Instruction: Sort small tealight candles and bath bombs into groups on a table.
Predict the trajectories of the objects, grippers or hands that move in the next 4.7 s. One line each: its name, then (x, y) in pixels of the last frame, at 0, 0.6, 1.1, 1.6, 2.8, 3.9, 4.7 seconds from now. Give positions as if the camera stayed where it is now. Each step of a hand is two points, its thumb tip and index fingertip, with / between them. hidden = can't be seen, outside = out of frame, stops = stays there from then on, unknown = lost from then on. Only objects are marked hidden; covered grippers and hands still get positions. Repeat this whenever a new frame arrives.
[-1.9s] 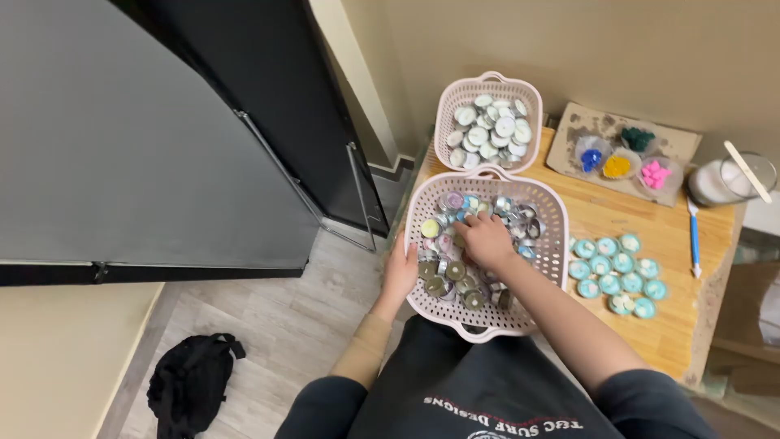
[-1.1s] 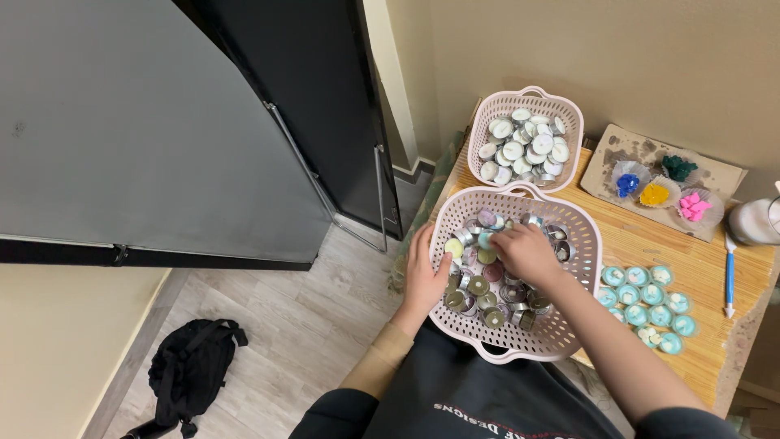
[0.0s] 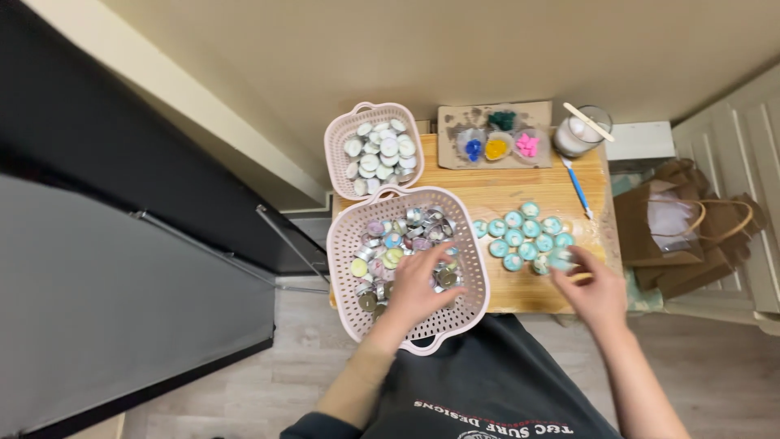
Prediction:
teal tealight candle: (561, 259) (583, 262) stops
left hand: (464, 292)/(453, 243) (407, 275)/(397, 243) (444, 279)/(438, 243) (434, 282)/(436, 250) (363, 271)/(358, 270) (352, 269)/(349, 266) (391, 296)/(390, 280)
right hand: (550, 271)/(569, 248) (574, 273)/(596, 247) (553, 261)/(569, 236) (544, 264)/(554, 244) (439, 265)/(412, 247) (427, 288)/(404, 274) (454, 280)/(416, 266)

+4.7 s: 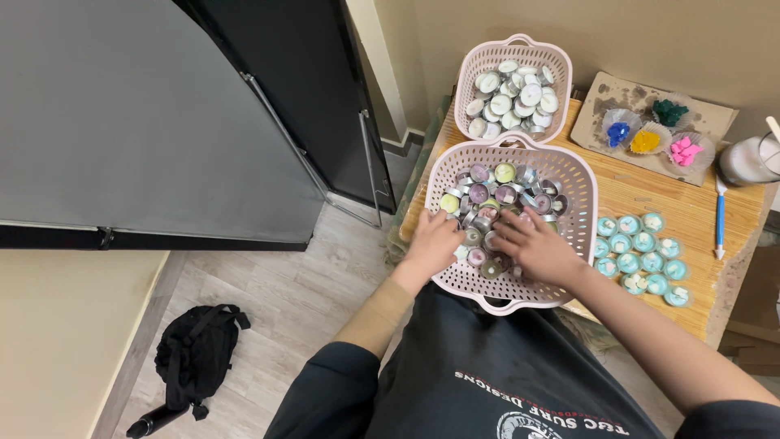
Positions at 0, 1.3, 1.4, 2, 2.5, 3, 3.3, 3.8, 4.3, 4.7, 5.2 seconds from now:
left hand: (455, 255)/(461, 239) (453, 260)/(456, 249) (458, 264)/(460, 249) (505, 110)/(508, 91) (510, 104)/(503, 95) (500, 87)/(491, 89) (450, 125)/(442, 115) (424, 225)/(415, 196) (420, 218)/(413, 195) stops
right hand: (527, 264)/(492, 236) (560, 239)/(556, 227) (562, 241)/(558, 227) (555, 258)/(554, 244) (559, 258)/(560, 243) (558, 258)/(557, 244) (546, 256)/(549, 235) (483, 227)/(508, 184) (481, 265)/(470, 239) (491, 237)/(505, 206) (464, 265)/(461, 237)

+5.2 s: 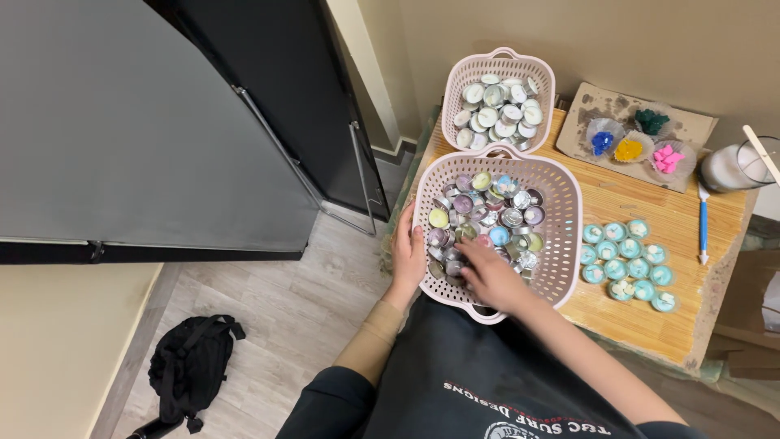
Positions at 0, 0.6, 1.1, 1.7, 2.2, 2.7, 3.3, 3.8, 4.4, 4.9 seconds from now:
cluster of teal tealight candles: (624, 260) (624, 260) (624, 260) (624, 260) (611, 232) (620, 207) stops
left hand: (417, 226)/(413, 203) (417, 225)/(411, 203) (418, 224)/(412, 203) (413, 229)/(407, 204) (412, 231)/(406, 205) (409, 229)/(405, 204) (408, 228)/(401, 202) (402, 227)/(393, 201) (474, 237)/(476, 211) (469, 235)/(469, 211)
right hand: (464, 272)/(461, 244) (472, 242)/(504, 207) (450, 271)/(456, 233) (621, 295)/(712, 285) (566, 257)/(651, 241) (583, 226)/(670, 218) (599, 239)/(665, 236) (516, 238)/(520, 223) (513, 241)/(521, 222) (505, 243)/(520, 220)

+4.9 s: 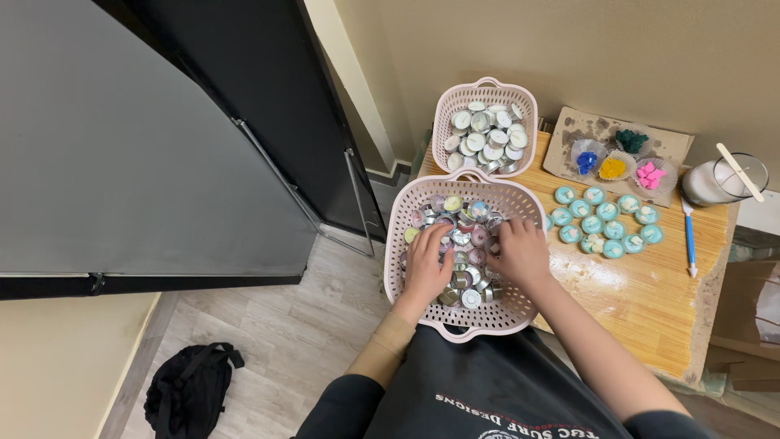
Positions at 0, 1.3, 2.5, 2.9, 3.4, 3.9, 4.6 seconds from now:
purple tealight candle: (492, 245) (605, 279) stops
purple tealight candle: hidden hidden hidden hidden (524, 265) (583, 295) (578, 290)
left hand: (450, 250)/(449, 227) (475, 252)/(465, 227) (446, 235)/(432, 213) (451, 235)/(435, 220) (522, 278)/(516, 252) (489, 268)/(481, 247) (502, 245)/(501, 216)
right hand: (489, 257)/(502, 234) (584, 284)/(604, 271) (574, 286)/(576, 283) (578, 282)/(582, 278) (538, 276)/(536, 260) (591, 301)/(594, 299) (603, 305)/(601, 301)

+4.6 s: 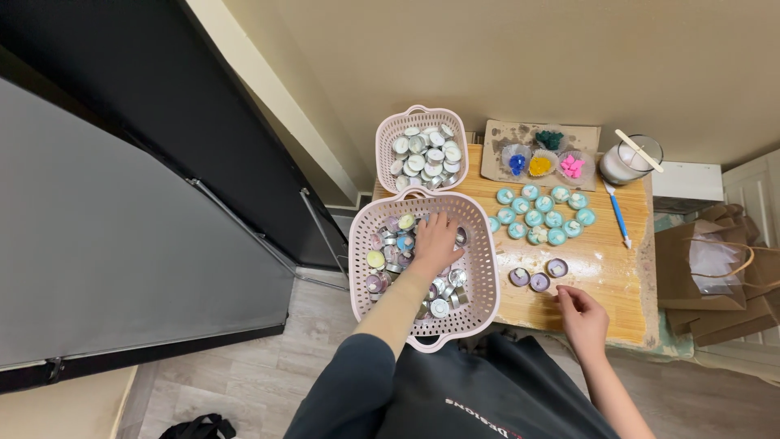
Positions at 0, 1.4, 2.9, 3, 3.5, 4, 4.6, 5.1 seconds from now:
purple tealight candle: hidden (572, 288) hidden (541, 269) stops
purple tealight candle: hidden hidden (452, 242) (460, 246) (561, 267) (569, 271) stops
purple tealight candle: hidden hidden hidden hidden (454, 247) (454, 247) (454, 246) (488, 262)
left hand: (461, 251)/(455, 225) (403, 255)/(393, 238) (453, 251)/(449, 233) (466, 259)/(462, 237) (468, 264)/(453, 238) (443, 265)/(438, 247) (451, 259)/(454, 236) (489, 274)/(486, 251)
right hand: (561, 292)/(560, 289) (578, 293)/(582, 292) (524, 270)/(520, 263) (509, 268)/(505, 258) (571, 273)/(570, 267) (577, 274)/(579, 272) (593, 282)/(585, 279) (518, 284)/(518, 265)

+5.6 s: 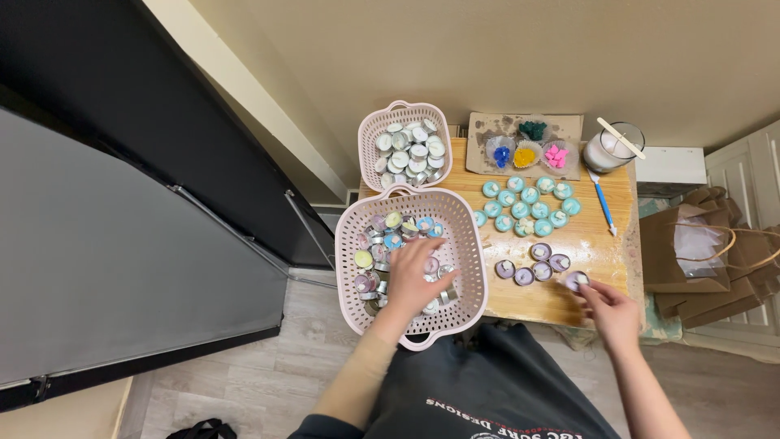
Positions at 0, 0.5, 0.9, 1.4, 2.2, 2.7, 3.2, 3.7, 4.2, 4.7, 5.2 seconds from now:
purple tealight candle: (575, 282) (551, 277) (536, 274) stops
purple tealight candle: hidden hidden hidden hidden (582, 284) (559, 280) stops
purple tealight candle: hidden hidden hidden hidden hidden hidden hidden hidden (433, 220) (498, 264) (577, 282)
left hand: (457, 275)/(442, 242) (388, 254)/(376, 237) (391, 254)/(386, 242) (399, 251)/(390, 250) (416, 265)/(409, 264) (398, 252)/(393, 257) (404, 223)/(407, 219) (416, 231)/(416, 228) (431, 216)/(420, 218) (457, 266)/(457, 261) (377, 249)/(375, 248)
right hand: (584, 290)/(585, 283) (560, 282)/(563, 279) (571, 282)/(567, 280) (562, 269)/(556, 265) (588, 286)/(591, 283) (571, 278)/(569, 279) (587, 287)/(581, 284) (578, 288)/(570, 284) (538, 275)/(532, 268) (510, 270)/(505, 253) (586, 284)/(589, 282)

